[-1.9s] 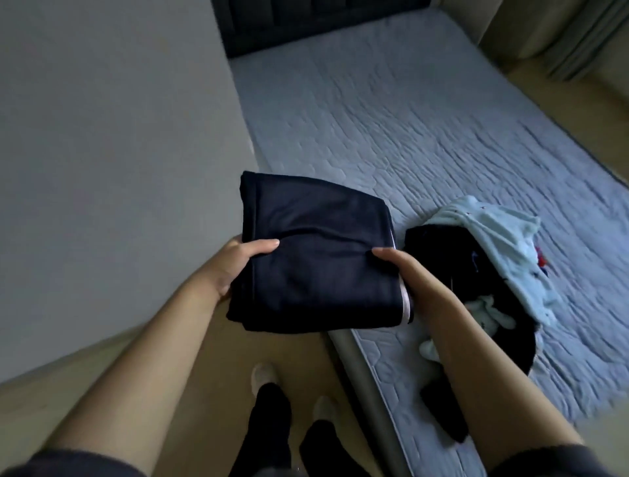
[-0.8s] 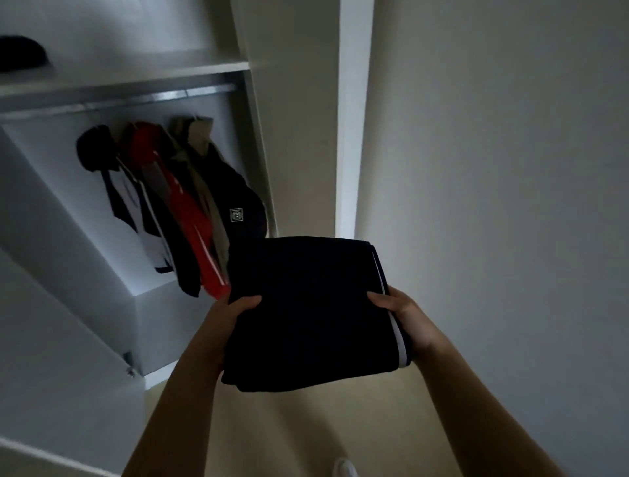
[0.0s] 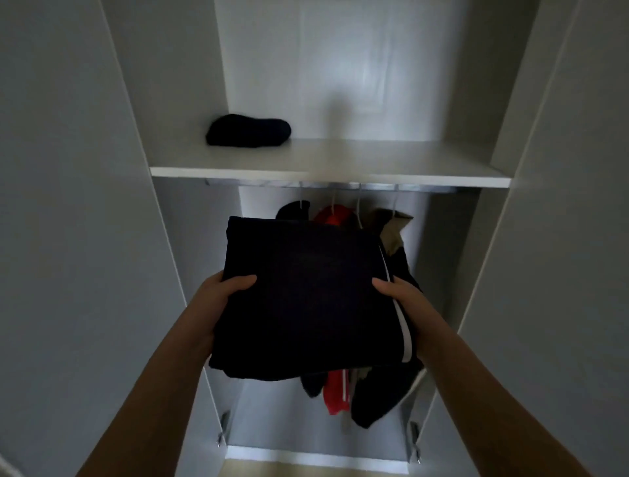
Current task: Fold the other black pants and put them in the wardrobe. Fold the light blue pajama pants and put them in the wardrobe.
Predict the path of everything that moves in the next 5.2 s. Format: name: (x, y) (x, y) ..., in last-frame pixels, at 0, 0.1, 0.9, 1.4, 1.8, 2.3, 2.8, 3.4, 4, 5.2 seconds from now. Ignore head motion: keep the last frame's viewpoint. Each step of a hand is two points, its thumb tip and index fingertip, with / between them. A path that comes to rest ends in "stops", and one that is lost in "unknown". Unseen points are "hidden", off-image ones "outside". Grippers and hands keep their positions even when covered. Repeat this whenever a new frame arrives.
black pants with white stripe: (310, 298) (291, 261) (249, 105) (250, 127) (254, 125) (248, 117) (217, 98) hidden hidden hidden
left hand: (259, 278)/(263, 270) (243, 242)/(248, 238) (217, 93)/(223, 97) (229, 115)/(225, 112) (250, 122)/(245, 113) (247, 125)/(240, 121) (262, 131)/(267, 126) (535, 459)/(562, 471) unknown
right hand: (366, 282)/(356, 273) (347, 247)/(335, 246) (282, 90)/(279, 95) (268, 118)/(269, 121) (264, 117)/(267, 106) (261, 122)/(267, 120) (281, 135)/(278, 120) outside unknown

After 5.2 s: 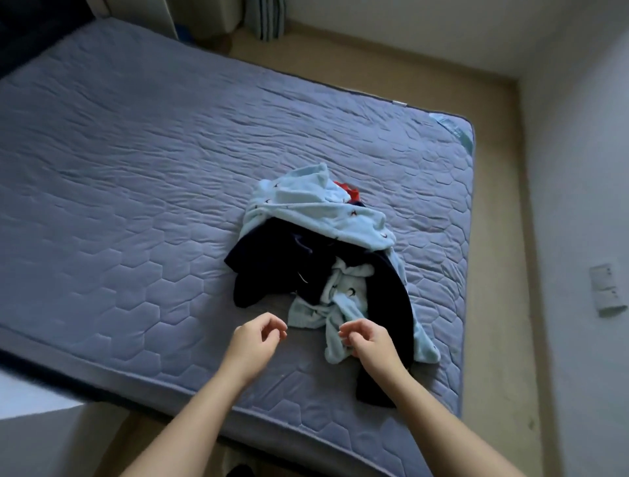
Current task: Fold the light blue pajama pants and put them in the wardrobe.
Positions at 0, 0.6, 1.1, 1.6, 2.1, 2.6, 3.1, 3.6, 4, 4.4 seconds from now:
light blue pajama pants: (339, 310) (339, 310) (339, 310) (339, 310) (372, 287) (360, 281) (360, 281) (369, 284) (359, 287) (407, 275)
navy velvet garment: (300, 261) (300, 261) (283, 277) (283, 281) (300, 259) (297, 258) (272, 246) (272, 256) (266, 258) (247, 270)
light blue pajama top: (310, 205) (310, 205) (310, 205) (287, 230) (249, 229) (252, 229) (230, 206) (257, 202) stops
left hand: (274, 333)/(287, 334) (292, 274)/(299, 238) (244, 274)/(246, 273) (278, 252)/(283, 248) (252, 261)/(250, 259) (248, 242)/(250, 243) (208, 183)/(208, 196) (315, 284)/(325, 255) (281, 286)/(283, 282) (359, 285)/(358, 258)
right hand: (353, 339)/(339, 335) (351, 292)/(379, 265) (329, 309)/(329, 294) (306, 316)/(307, 305) (344, 299)/(350, 290) (310, 270)/(319, 249) (251, 263)/(238, 250) (340, 307)/(352, 286) (397, 301)/(388, 294) (444, 236)/(429, 232)

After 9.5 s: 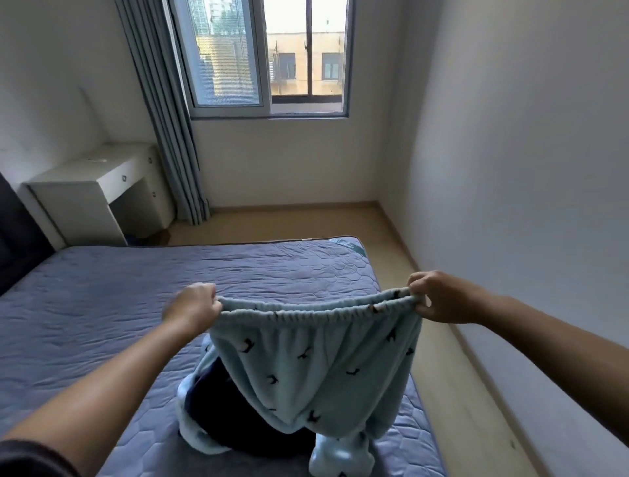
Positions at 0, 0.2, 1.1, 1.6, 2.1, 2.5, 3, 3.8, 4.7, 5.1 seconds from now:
light blue pajama pants: (319, 369) (324, 372) (334, 231) (332, 150) (301, 123) (305, 157) (286, 237) (281, 262) (301, 259) (295, 273)
left hand: (214, 300)/(209, 306) (234, 319)/(239, 324) (152, 75)/(190, 76) outside outside (181, 10)/(181, 31) (256, 121)/(261, 129) (276, 162)/(266, 137) (242, 226)/(230, 194) (239, 220)/(232, 182)
right hand: (417, 302)/(427, 304) (426, 296)/(432, 297) (457, 88)/(464, 74) outside outside outside/(400, 21) (278, 107)/(284, 124) (294, 162)/(277, 165) (307, 158)/(297, 135) (342, 173)/(325, 152)

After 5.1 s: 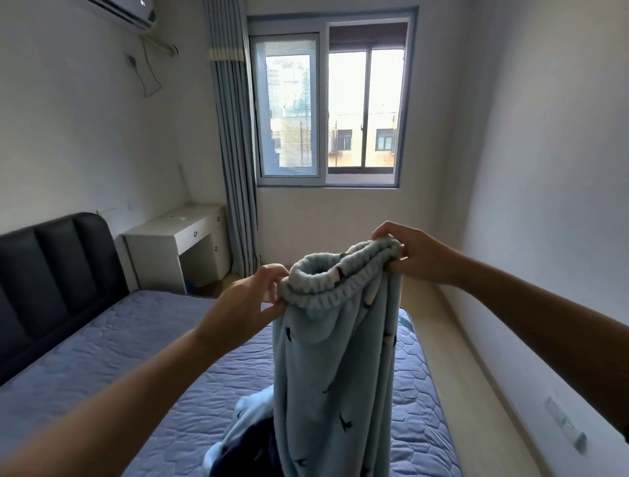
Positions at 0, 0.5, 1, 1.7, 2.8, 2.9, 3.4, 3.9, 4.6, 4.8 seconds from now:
light blue pajama pants: (336, 364) (344, 375) (332, 374) (322, 384) (320, 335) (322, 344) (311, 293) (364, 282) (447, 286) (438, 297)
left hand: (288, 303)/(287, 271) (294, 318)/(292, 309) (251, 299)/(247, 294) (257, 317)/(271, 307) (265, 239)/(262, 222) (264, 249)/(267, 223) (292, 167)/(286, 172) (346, 177)/(330, 187) (400, 169)/(387, 178) (413, 212)/(409, 214)
right hand: (388, 265)/(372, 245) (393, 275)/(377, 258) (385, 289)/(364, 274) (394, 299)/(389, 291) (365, 220)/(365, 192) (365, 241)/(354, 200) (358, 167)/(353, 162) (423, 182)/(425, 187) (490, 166)/(516, 176) (478, 211)/(475, 209)

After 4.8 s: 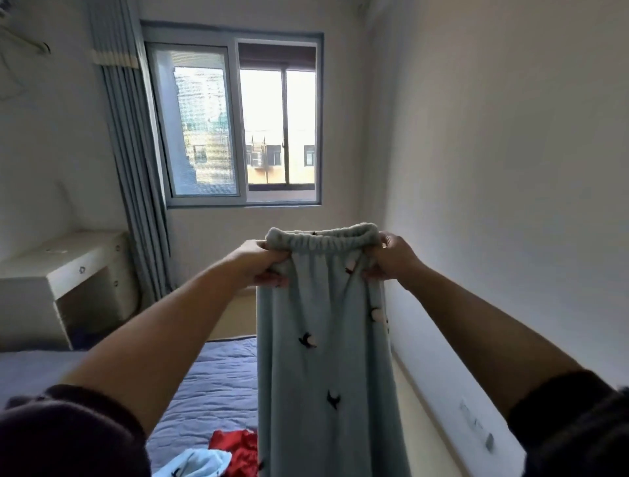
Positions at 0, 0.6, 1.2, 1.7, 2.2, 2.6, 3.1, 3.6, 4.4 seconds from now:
light blue pajama pants: (326, 354) (332, 242) outside outside outside outside outside outside outside
left hand: (293, 253)/(288, 256) (301, 197)/(296, 187) outside outside outside outside outside outside outside
right hand: (364, 247)/(361, 245) (388, 189)/(383, 184) outside outside outside outside outside outside (337, 454)/(337, 458)

